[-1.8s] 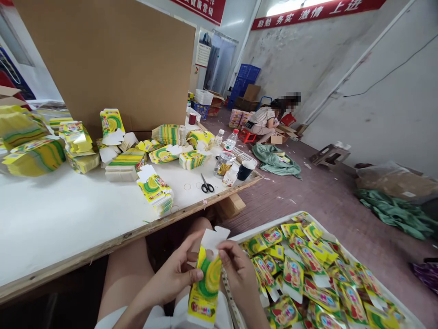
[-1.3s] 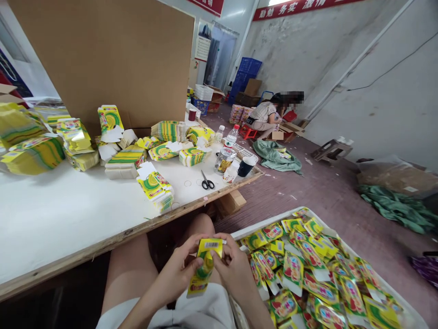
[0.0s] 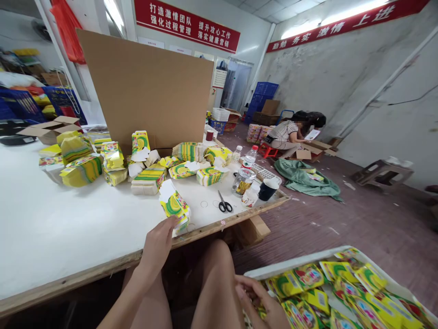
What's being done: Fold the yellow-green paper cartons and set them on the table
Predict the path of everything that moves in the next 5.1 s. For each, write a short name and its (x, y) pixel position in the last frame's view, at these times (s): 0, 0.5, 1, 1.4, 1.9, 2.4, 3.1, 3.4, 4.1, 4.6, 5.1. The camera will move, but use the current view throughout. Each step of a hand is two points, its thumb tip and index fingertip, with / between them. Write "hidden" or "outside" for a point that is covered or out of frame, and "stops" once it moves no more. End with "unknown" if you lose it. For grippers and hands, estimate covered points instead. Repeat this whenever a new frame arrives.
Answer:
yellow-green paper carton: (174, 204) (186, 216) (207, 275) (206, 281) (206, 281) (212, 276) (220, 311) (221, 300) (223, 306) hidden hidden
yellow-green paper carton: hidden (174, 203) (174, 203) (174, 203) (174, 203) (174, 203) (174, 203) (174, 203) (174, 203) (174, 203) (180, 211)
left hand: (174, 226)/(182, 220) (178, 242)/(190, 230) (198, 261)/(206, 243) (201, 272)/(213, 252) (206, 268)/(214, 264) (210, 274)/(199, 247) (220, 297)/(221, 265) (219, 290)/(222, 266) (224, 294)/(221, 270) (184, 224)/(181, 210) (177, 236)/(185, 229)

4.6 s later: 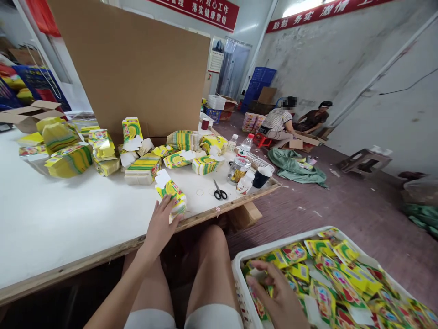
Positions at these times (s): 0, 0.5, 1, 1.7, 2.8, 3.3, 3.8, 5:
yellow-green paper carton: (170, 192) (177, 199) (210, 266) (211, 275) (205, 268) (209, 273) (210, 259) (213, 267)
left hand: (181, 212)/(178, 199) (174, 223)/(182, 217) (198, 262)/(201, 236) (207, 271)/(215, 253) (212, 266)/(218, 256) (216, 279)/(228, 268) (216, 269)/(219, 262) (206, 260)/(200, 234)
right hand: (252, 275)/(253, 264) (219, 264)/(214, 262) (222, 267)/(221, 260) (219, 267)/(217, 267) (215, 266)/(208, 263) (210, 265)/(208, 270) (215, 266)/(219, 240) (223, 264)/(229, 244)

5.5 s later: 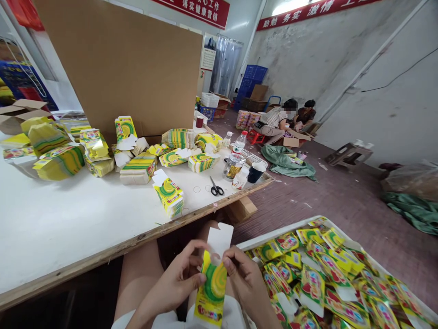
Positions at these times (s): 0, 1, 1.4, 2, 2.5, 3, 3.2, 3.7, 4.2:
yellow-green paper carton: (212, 283) (213, 268) (221, 273) (269, 274) stops
yellow-green paper carton: (168, 190) (168, 190) (168, 190) (171, 193) (222, 247) (213, 255) (211, 252) (219, 270) (222, 282)
left hand: (210, 279)/(211, 246) (212, 267)/(213, 242) (216, 265)/(219, 245) (172, 214)/(178, 207) (200, 246)/(202, 226) (211, 261)/(219, 243) (211, 251)/(217, 243) (217, 266)/(214, 241) (221, 276)/(223, 249)
right hand: (223, 258)/(222, 267) (217, 257)/(217, 241) (230, 249)/(227, 247) (225, 251)/(222, 249) (228, 247)/(228, 241) (219, 255)/(219, 251) (217, 258)/(216, 256) (228, 261)/(226, 244) (238, 258)/(228, 251)

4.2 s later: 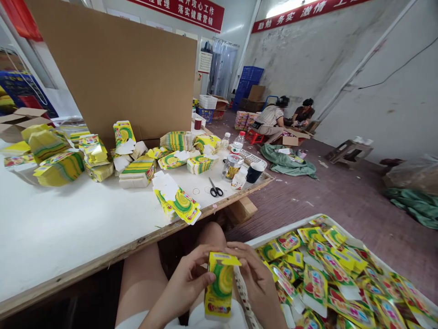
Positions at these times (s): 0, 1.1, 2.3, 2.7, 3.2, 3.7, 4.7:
yellow-green paper carton: (220, 283) (231, 267) (257, 281) stops
yellow-green paper carton: (184, 205) (184, 205) (192, 225) (200, 247) (199, 252) (203, 249) (205, 249)
left hand: (220, 277)/(222, 250) (218, 261)/(219, 240) (189, 236)/(197, 225) (196, 249)/(203, 229) (201, 242)/(207, 235) (209, 250)/(211, 236) (207, 248)/(208, 245)
right hand: (236, 258)/(226, 252) (238, 247)/(236, 243) (210, 227)/(209, 231) (212, 251)/(210, 262) (211, 254)/(205, 252) (213, 250)/(215, 232) (210, 248)/(213, 257)

